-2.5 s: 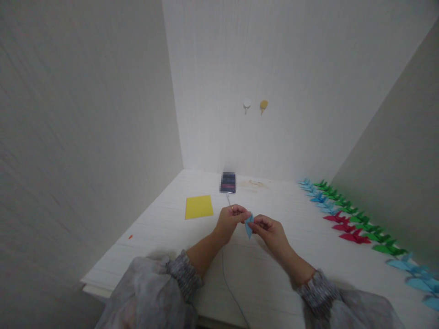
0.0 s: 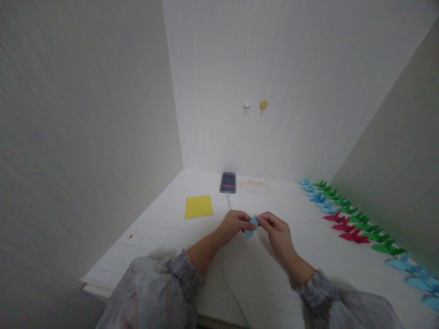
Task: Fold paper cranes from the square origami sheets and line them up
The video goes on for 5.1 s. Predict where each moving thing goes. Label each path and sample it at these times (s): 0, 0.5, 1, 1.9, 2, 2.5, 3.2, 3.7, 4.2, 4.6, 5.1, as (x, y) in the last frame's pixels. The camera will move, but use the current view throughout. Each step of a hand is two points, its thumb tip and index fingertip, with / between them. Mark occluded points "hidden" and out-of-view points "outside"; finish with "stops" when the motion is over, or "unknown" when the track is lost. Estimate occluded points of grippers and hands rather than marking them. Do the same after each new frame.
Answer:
light blue paper crane: (251, 227) (251, 221) (251, 219) stops
left hand: (257, 228)/(253, 226) (254, 223)/(252, 222) (252, 219)/(245, 211) (252, 217)/(253, 210) (252, 216)/(248, 207) (251, 218)/(250, 210) (252, 220)/(252, 218) (250, 214)/(252, 217) (253, 220)/(248, 213) (253, 219)/(243, 211) (252, 216)/(239, 209)
right hand: (258, 218)/(257, 223) (255, 219)/(253, 219) (254, 220)/(253, 224) (255, 220)/(257, 213) (255, 220)/(257, 213) (256, 220)/(257, 215) (258, 223)/(259, 223) (257, 224)/(258, 227) (255, 222)/(259, 217) (255, 221)/(258, 222) (253, 220)/(256, 218)

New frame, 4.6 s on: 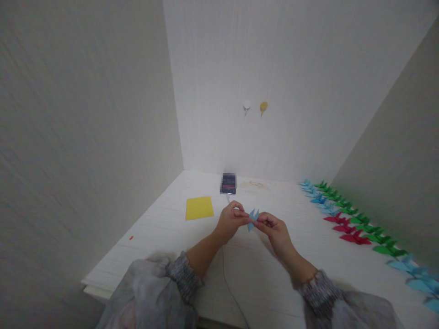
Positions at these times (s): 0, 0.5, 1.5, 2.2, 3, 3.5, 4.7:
light blue paper crane: (252, 219) (252, 218) (249, 223) (250, 230) stops
left hand: (253, 220)/(243, 212) (252, 217)/(239, 211) (254, 222)/(253, 216) (258, 229)/(256, 228) (257, 225)/(256, 224) (256, 224)/(255, 225) (255, 221)/(256, 221)

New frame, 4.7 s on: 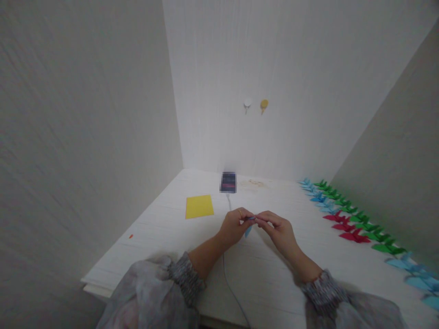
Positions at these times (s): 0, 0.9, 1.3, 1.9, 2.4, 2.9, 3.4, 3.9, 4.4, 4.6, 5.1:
light blue paper crane: (249, 227) (250, 226) (252, 228) (253, 230) (249, 221) (255, 220) (254, 228) (237, 221) (232, 214) (231, 213) (241, 218)
left hand: (255, 220)/(256, 220) (256, 220)/(255, 219) (257, 222)/(254, 221) (255, 218)/(255, 221) (252, 212)/(249, 211) (256, 220)/(253, 222) (254, 224)/(249, 230) (236, 218)/(232, 224) (229, 212)/(227, 218) (231, 210)/(227, 218) (240, 215)/(236, 223)
right hand: (258, 221)/(253, 221) (263, 218)/(258, 223) (258, 220)/(257, 223) (258, 220)/(259, 226) (259, 219)/(260, 222) (267, 214)/(258, 211) (257, 222)/(257, 233) (237, 184)/(235, 182) (238, 180)/(235, 178) (242, 194)/(235, 199) (244, 214)/(243, 223)

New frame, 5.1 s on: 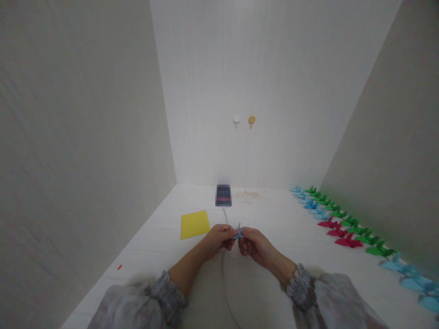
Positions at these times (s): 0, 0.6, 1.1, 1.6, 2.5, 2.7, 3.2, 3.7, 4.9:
light blue paper crane: (239, 234) (239, 232) (240, 231) (239, 229) (238, 226) (238, 226) (238, 225) (238, 226) (241, 225)
left hand: (238, 231)/(234, 239) (235, 227)/(234, 237) (235, 227)/(234, 236) (234, 227)/(232, 233) (232, 226)/(231, 231) (232, 225)/(231, 232) (234, 224)/(233, 231) (235, 223)/(238, 233) (231, 222)/(231, 231)
right hand: (241, 229)/(241, 239) (245, 227)/(246, 241) (247, 227)/(248, 242) (249, 225)/(255, 248) (253, 219)/(251, 232) (251, 224)/(252, 233) (254, 219)/(249, 221) (248, 228)/(241, 222) (250, 228)/(242, 222)

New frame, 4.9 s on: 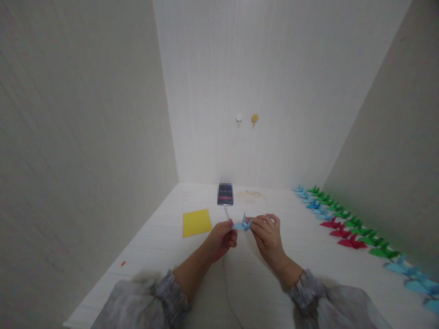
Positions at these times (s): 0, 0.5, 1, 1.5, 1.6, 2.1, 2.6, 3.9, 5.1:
light blue paper crane: (244, 225) (245, 224) (248, 223) (248, 223) (248, 223) (247, 225) (245, 228) (243, 223) (365, 259)
left hand: (234, 221)/(233, 231) (231, 217)/(233, 229) (241, 233)/(239, 225) (240, 230)/(239, 228) (239, 229)/(239, 229) (239, 229)/(236, 218) (243, 231)/(240, 239) (244, 229)/(242, 235) (249, 232)/(249, 238)
right hand: (252, 228)/(244, 222) (253, 227)/(246, 222) (256, 226)/(249, 220) (256, 226)/(249, 222) (256, 226)/(249, 222) (257, 226)/(250, 223) (255, 227)/(249, 219) (254, 229)/(250, 229) (380, 262)/(370, 260)

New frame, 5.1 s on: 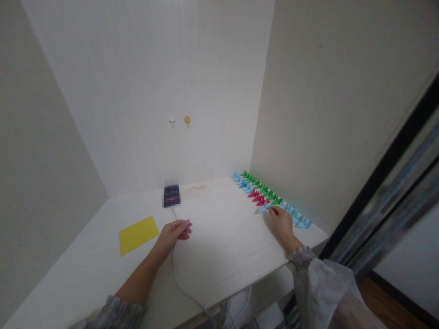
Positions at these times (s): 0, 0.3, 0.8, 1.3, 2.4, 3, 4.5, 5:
stack of origami sheets, yellow on one side and pink on the other: (139, 235) (139, 235) (139, 235) (139, 235) (137, 234) (148, 226) (181, 215) (170, 218)
left hand: (189, 221)/(192, 226) (189, 222)/(191, 227) (190, 223)/(192, 227) (190, 224)/(191, 228) (161, 230)/(148, 223) (157, 228)/(153, 228) (165, 215)/(172, 214) (154, 217)/(159, 220)
right hand: (270, 208)/(267, 209) (274, 209)/(272, 210) (275, 208)/(273, 209) (273, 207)/(273, 208) (189, 217)/(188, 219) (182, 229)/(181, 233) (191, 210)/(196, 210) (198, 206)/(196, 208)

